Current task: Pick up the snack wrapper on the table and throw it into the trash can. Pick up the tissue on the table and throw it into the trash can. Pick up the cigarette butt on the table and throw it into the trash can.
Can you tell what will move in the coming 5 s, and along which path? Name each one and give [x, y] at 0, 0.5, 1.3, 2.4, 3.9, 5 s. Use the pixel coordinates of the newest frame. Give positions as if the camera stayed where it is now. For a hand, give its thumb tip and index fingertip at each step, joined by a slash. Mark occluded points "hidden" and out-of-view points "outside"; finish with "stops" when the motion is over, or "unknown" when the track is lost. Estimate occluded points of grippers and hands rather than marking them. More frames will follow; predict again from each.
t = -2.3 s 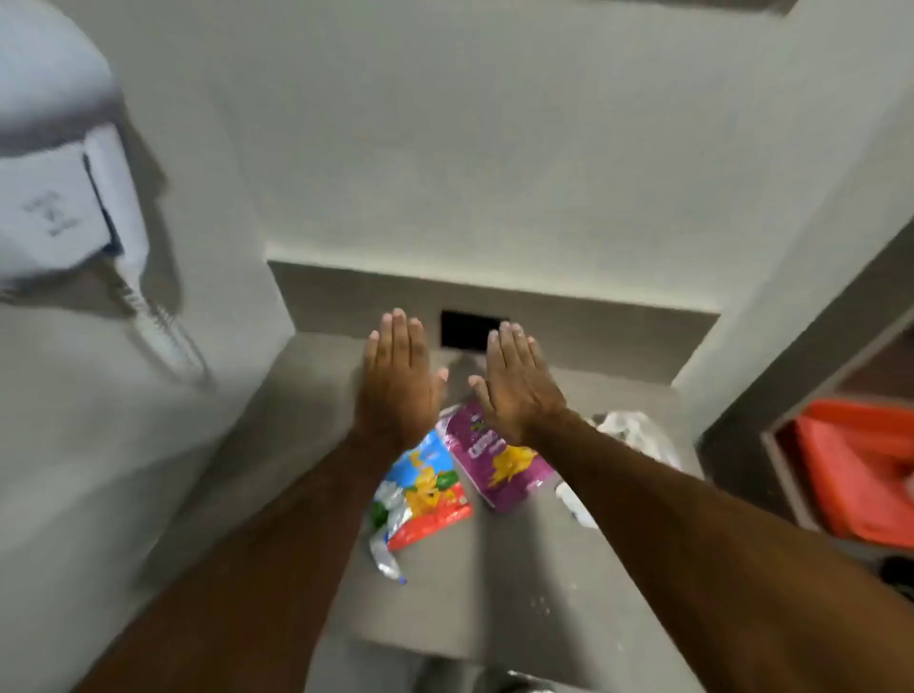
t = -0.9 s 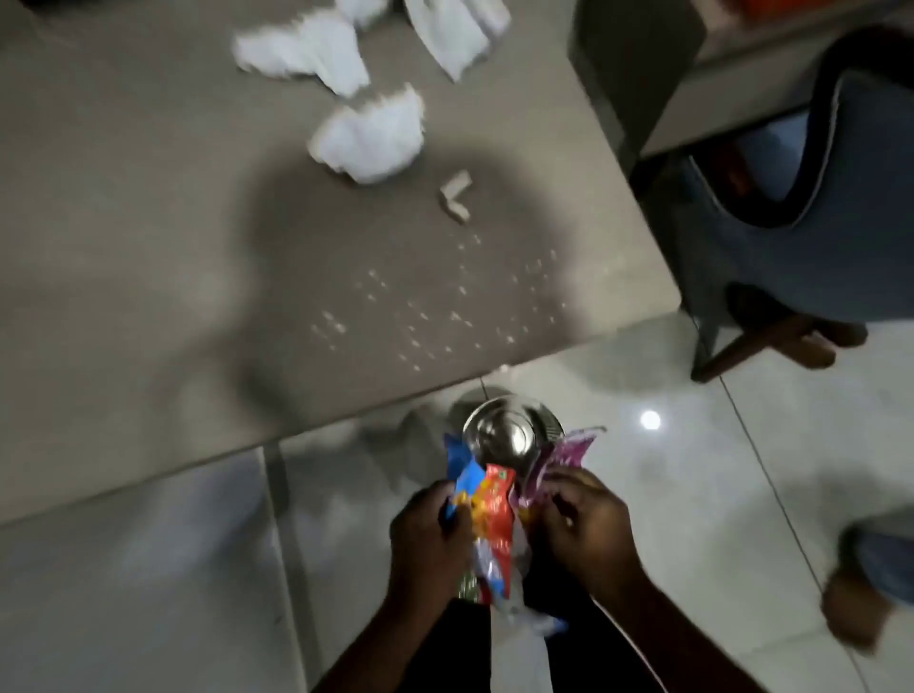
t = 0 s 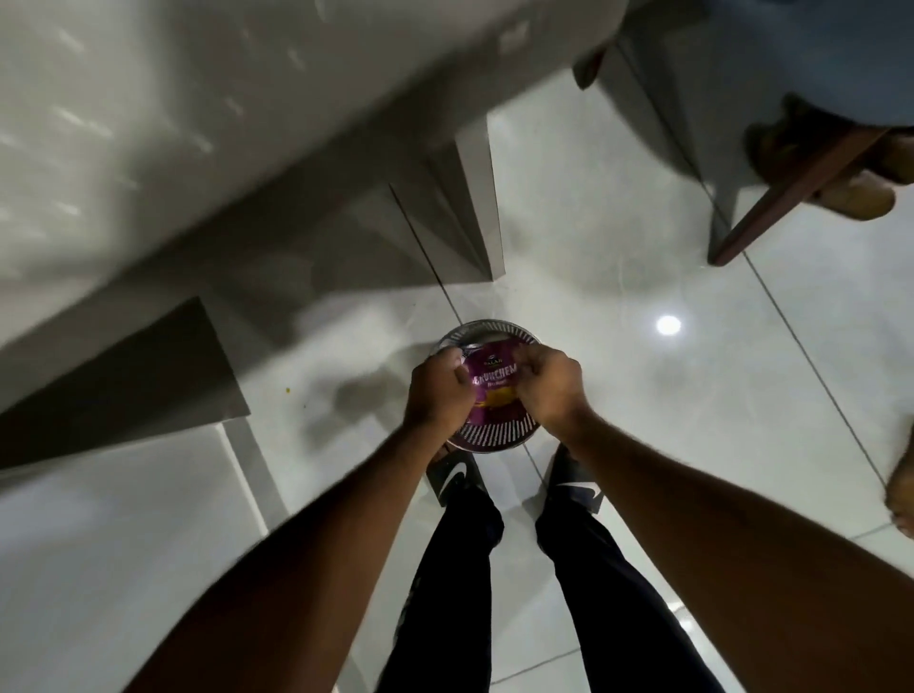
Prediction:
twisted white tissue: outside outside outside [477, 396] [479, 363] [479, 363]
long white tissue: outside outside outside [528, 391] [505, 358] [505, 358]
white cigarette butt: outside outside outside outside outside [487, 385]
white cigarette butt: outside outside outside outside outside [515, 394]
right hand: [523, 370]/[504, 361] outside outside [532, 400]/[528, 398] outside [521, 401]/[525, 400]

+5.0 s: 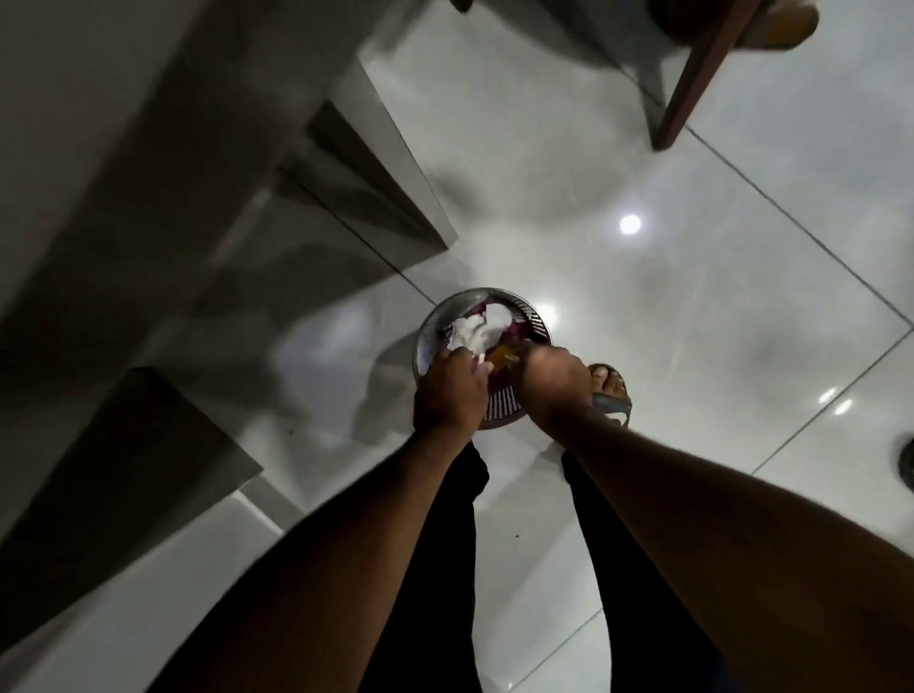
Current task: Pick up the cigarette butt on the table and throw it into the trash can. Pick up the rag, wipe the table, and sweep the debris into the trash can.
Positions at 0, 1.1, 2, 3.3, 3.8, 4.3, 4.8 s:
purple snack wrapper: [501, 350] hidden hidden [499, 389] [451, 573] [466, 567] [416, 662]
twisted white tissue: [468, 333] hidden hidden [463, 363] [401, 460] [389, 460] [356, 509]
long white tissue: [494, 319] hidden hidden [491, 340] [439, 409] [443, 409] [410, 458]
coral pink rag: hidden hidden hidden [557, 340] [767, 550] hidden hidden

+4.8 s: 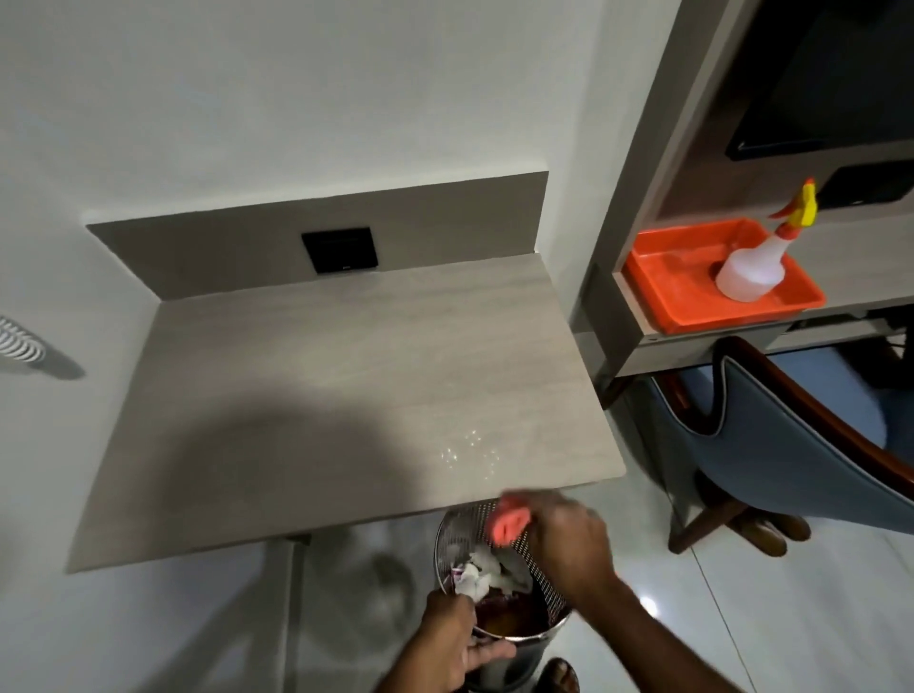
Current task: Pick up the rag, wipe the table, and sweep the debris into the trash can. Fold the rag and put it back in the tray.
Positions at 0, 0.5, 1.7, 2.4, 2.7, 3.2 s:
purple snack wrapper: [507, 613] [472, 607] [512, 629] [579, 618] hidden hidden
twisted white tissue: [477, 574] [446, 568] hidden hidden hidden hidden
long white tissue: [511, 570] [483, 559] hidden hidden hidden hidden
coral pink rag: [510, 522] [480, 429] [551, 602] [655, 496] [733, 360] [741, 247]
perforated metal trash can: [503, 586] [474, 576] [535, 605] [623, 595] [623, 595] hidden
left hand: [489, 583]/[495, 595] [456, 587]/[468, 591] [504, 635]/[509, 629] [645, 490]/[639, 496] [727, 333]/[753, 340] [715, 200]/[724, 186]
right hand: [530, 527]/[514, 510] [453, 465]/[452, 435] [527, 625]/[551, 579] [597, 550]/[654, 515] [716, 395]/[698, 396] [740, 286]/[785, 272]

